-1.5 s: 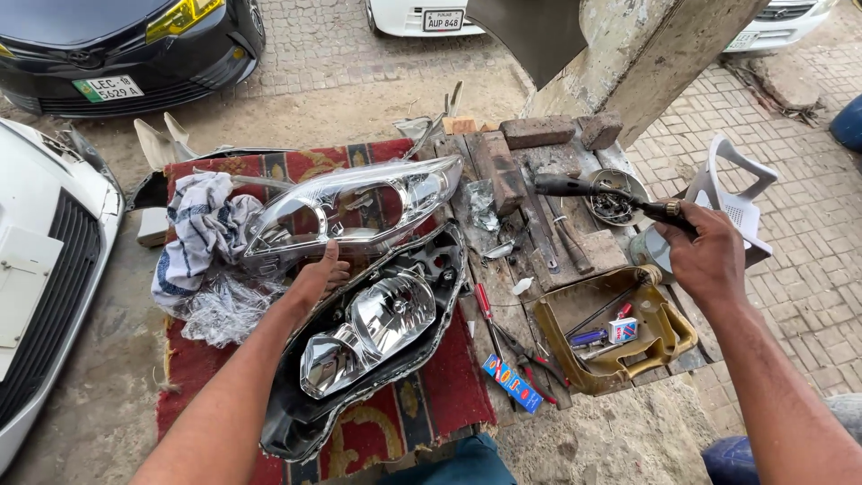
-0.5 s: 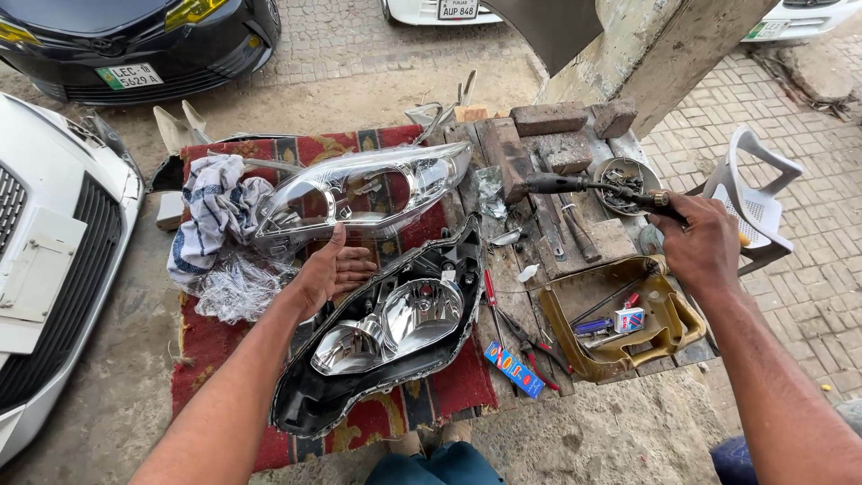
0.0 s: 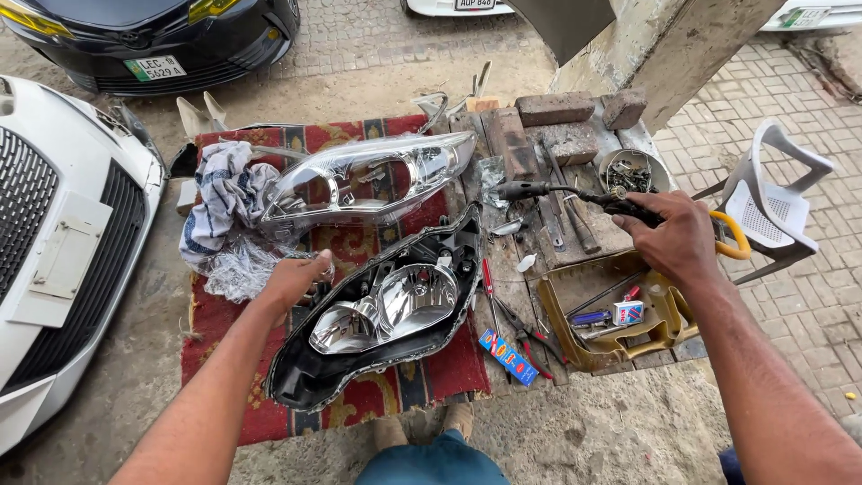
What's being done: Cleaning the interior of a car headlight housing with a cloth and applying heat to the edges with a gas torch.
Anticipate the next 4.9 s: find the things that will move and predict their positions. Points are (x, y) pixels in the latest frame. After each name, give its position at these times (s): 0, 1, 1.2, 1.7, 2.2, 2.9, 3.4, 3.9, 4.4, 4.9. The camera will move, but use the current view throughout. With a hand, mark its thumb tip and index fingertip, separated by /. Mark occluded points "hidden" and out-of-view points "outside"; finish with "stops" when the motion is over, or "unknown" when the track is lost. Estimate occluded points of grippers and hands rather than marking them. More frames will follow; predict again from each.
gas torch with yellow hose: (613, 203) (505, 257) (472, 279) (488, 270) (498, 258) (530, 231) (568, 217) (543, 228) (574, 222) (569, 234)
black headlight housing with chrome reflectors: (381, 317) (381, 317) (381, 317) (381, 317) (381, 317) (381, 311) (378, 312) (348, 323) stops
left hand: (330, 252)/(328, 272) (300, 263)/(315, 280) (273, 248)/(310, 275) (264, 257)/(302, 274) (265, 264)/(304, 277) (332, 290)/(322, 293) (339, 301)/(328, 296) (291, 316)/(283, 305) (299, 292)/(298, 291) (297, 296)/(296, 298)
right hand: (619, 221)/(627, 192) (515, 272)/(512, 250) (485, 291)/(479, 270) (495, 283)/(494, 265) (505, 272)/(510, 254) (539, 249)/(543, 232) (574, 233)/(581, 219) (551, 243)/(556, 226) (578, 235)/(587, 219) (574, 247)/(581, 231)

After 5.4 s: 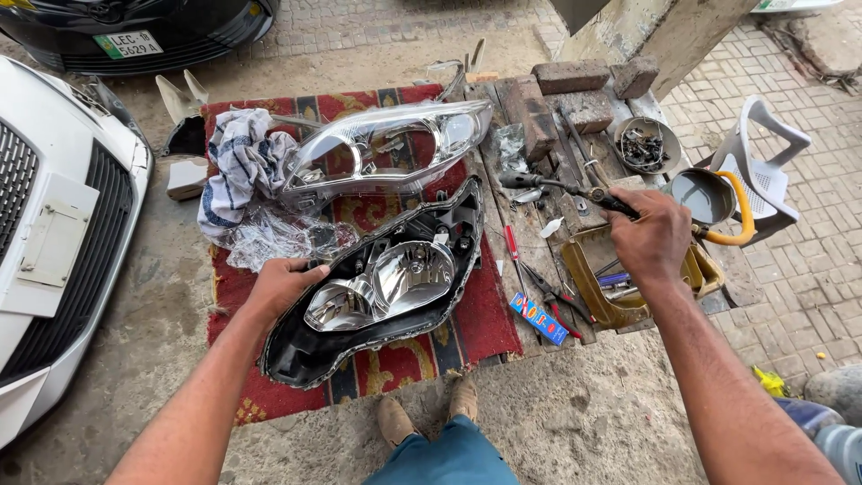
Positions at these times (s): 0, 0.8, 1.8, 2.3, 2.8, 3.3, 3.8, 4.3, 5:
gas torch with yellow hose: (598, 195) (556, 181) (555, 222) (552, 240) (547, 252) (542, 279) (529, 312) (496, 331) (459, 336)
left hand: (322, 267)/(314, 266) (314, 268)/(305, 263) (313, 270)/(308, 263) (313, 267)/(308, 260) (315, 266)/(308, 260) (315, 266)/(310, 261) (316, 265)/(310, 260) (310, 258)/(314, 263) (289, 254)/(300, 270)
right hand: (607, 210)/(612, 192) (569, 202)/(569, 184) (572, 238)/(569, 217) (573, 256)/(569, 236) (571, 269)/(565, 247) (569, 291)/(562, 275) (552, 317)/(544, 305) (517, 332)/(506, 326) (480, 337)/(469, 331)

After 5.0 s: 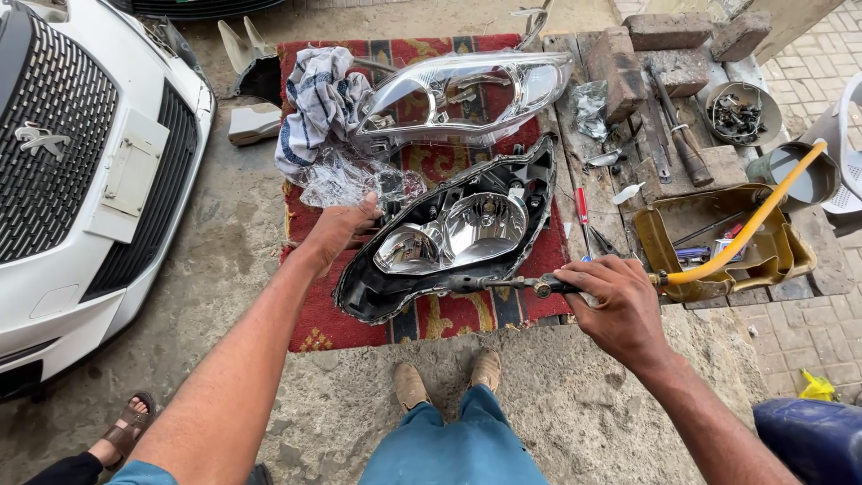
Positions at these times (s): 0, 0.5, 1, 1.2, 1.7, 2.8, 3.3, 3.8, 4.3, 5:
gas torch with yellow hose: (543, 286) (508, 307) (470, 320) (462, 317) (443, 299) (483, 251) (528, 223) (626, 209) (691, 179) (730, 153)
black headlight housing with chrome reflectors: (447, 234) (447, 234) (447, 234) (447, 234) (447, 234) (447, 234) (447, 234) (446, 235) (480, 223) (475, 212)
left hand: (374, 192)/(377, 212) (371, 187)/(380, 211) (368, 185)/(381, 210) (370, 188)/(381, 212) (368, 175)/(387, 210) (359, 171)/(389, 209) (367, 178)/(384, 212) (407, 201)/(401, 217) (441, 179)/(436, 191) (490, 130)/(483, 56)
right hand: (565, 289)/(556, 281) (529, 308)/(519, 300) (490, 321)/(480, 312) (481, 319)/(471, 310) (463, 302)/(453, 293) (503, 259)/(499, 246) (543, 236)/(545, 220) (636, 223)/(646, 206) (703, 196)/(715, 173) (734, 171)/(754, 142)

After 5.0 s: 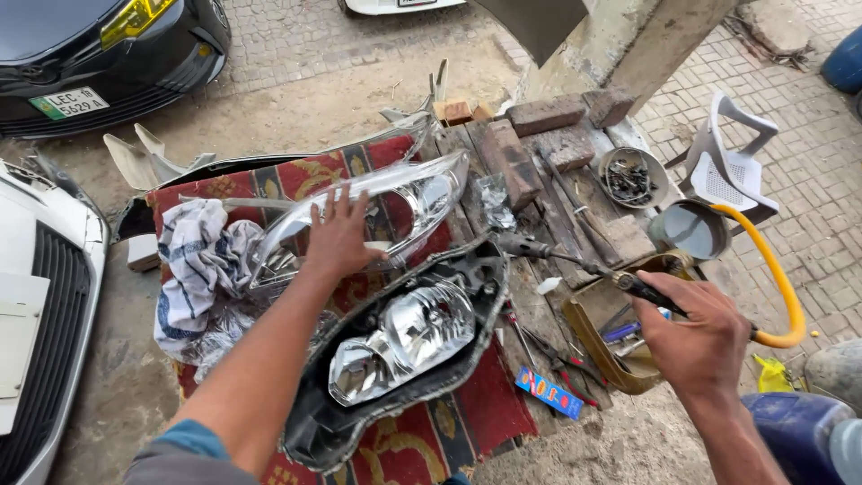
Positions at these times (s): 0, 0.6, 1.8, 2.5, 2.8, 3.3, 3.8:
gas torch with yellow hose: (626, 282) (624, 278) (643, 295) (608, 281) (573, 253) (559, 252) (566, 287)
black headlight housing with chrome reflectors: (397, 348) (397, 348) (414, 361) (406, 373) (405, 367) stops
left hand: (393, 259)/(369, 186) (398, 252)/(382, 169) (356, 349)/(353, 349) (352, 366)/(354, 362) (348, 361)/(348, 355) (346, 362)/(345, 355) (343, 355)/(341, 349)
right hand: (635, 300)/(646, 271) (632, 293)/(643, 267) (654, 313)/(669, 290) (618, 302)/(632, 291) (579, 280)/(581, 259) (566, 274)/(567, 253) (580, 311)/(579, 288)

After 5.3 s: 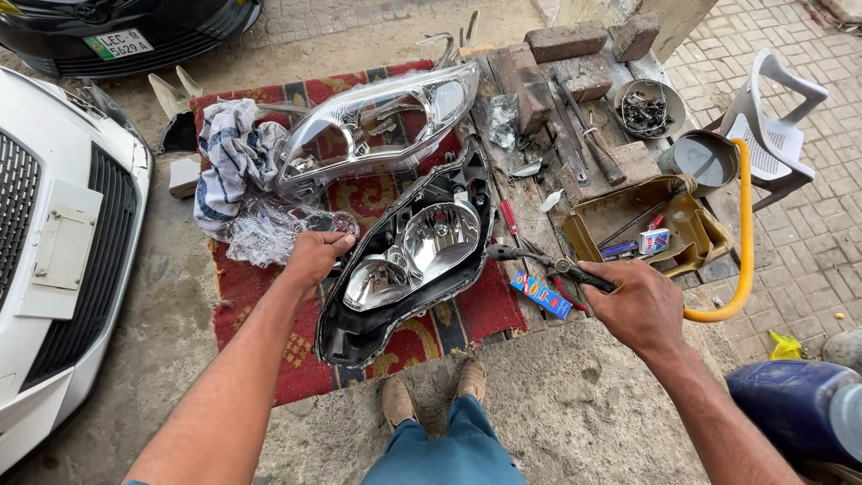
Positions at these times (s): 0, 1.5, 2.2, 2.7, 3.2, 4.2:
gas torch with yellow hose: (564, 267) (473, 345) (438, 367) (420, 353) (436, 315) (498, 216)
right hand: (589, 287)/(583, 263) (498, 349)/(481, 335) (462, 367)/(450, 362) (444, 352)/(431, 347) (462, 324)/(450, 306) (514, 236)/(514, 211)

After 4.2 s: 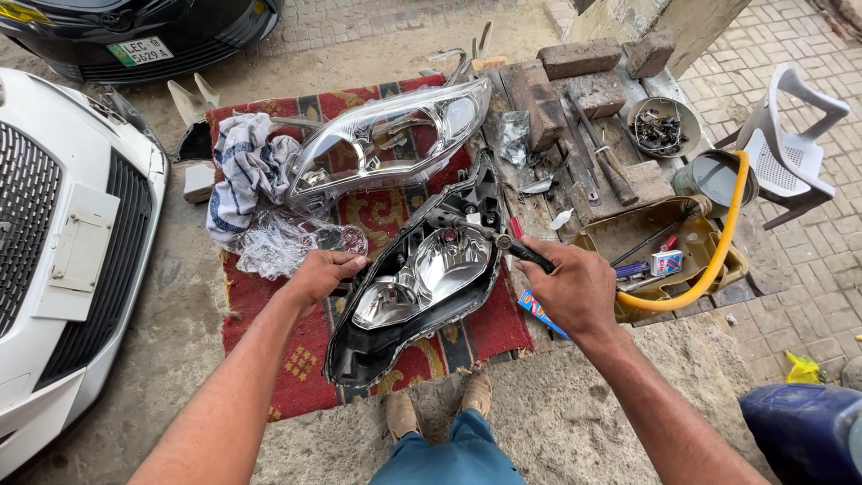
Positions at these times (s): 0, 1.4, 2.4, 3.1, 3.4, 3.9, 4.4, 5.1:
gas torch with yellow hose: (505, 242) (552, 164) (565, 232) (563, 270) (561, 290) (548, 326) (510, 352) (454, 387)
right hand: (521, 264)/(521, 237) (555, 180)/(563, 168) (573, 252)/(578, 235) (574, 291)/(578, 269) (573, 311)/(577, 290) (565, 346)/(563, 319) (534, 369)/(527, 346) (473, 397)/(467, 376)

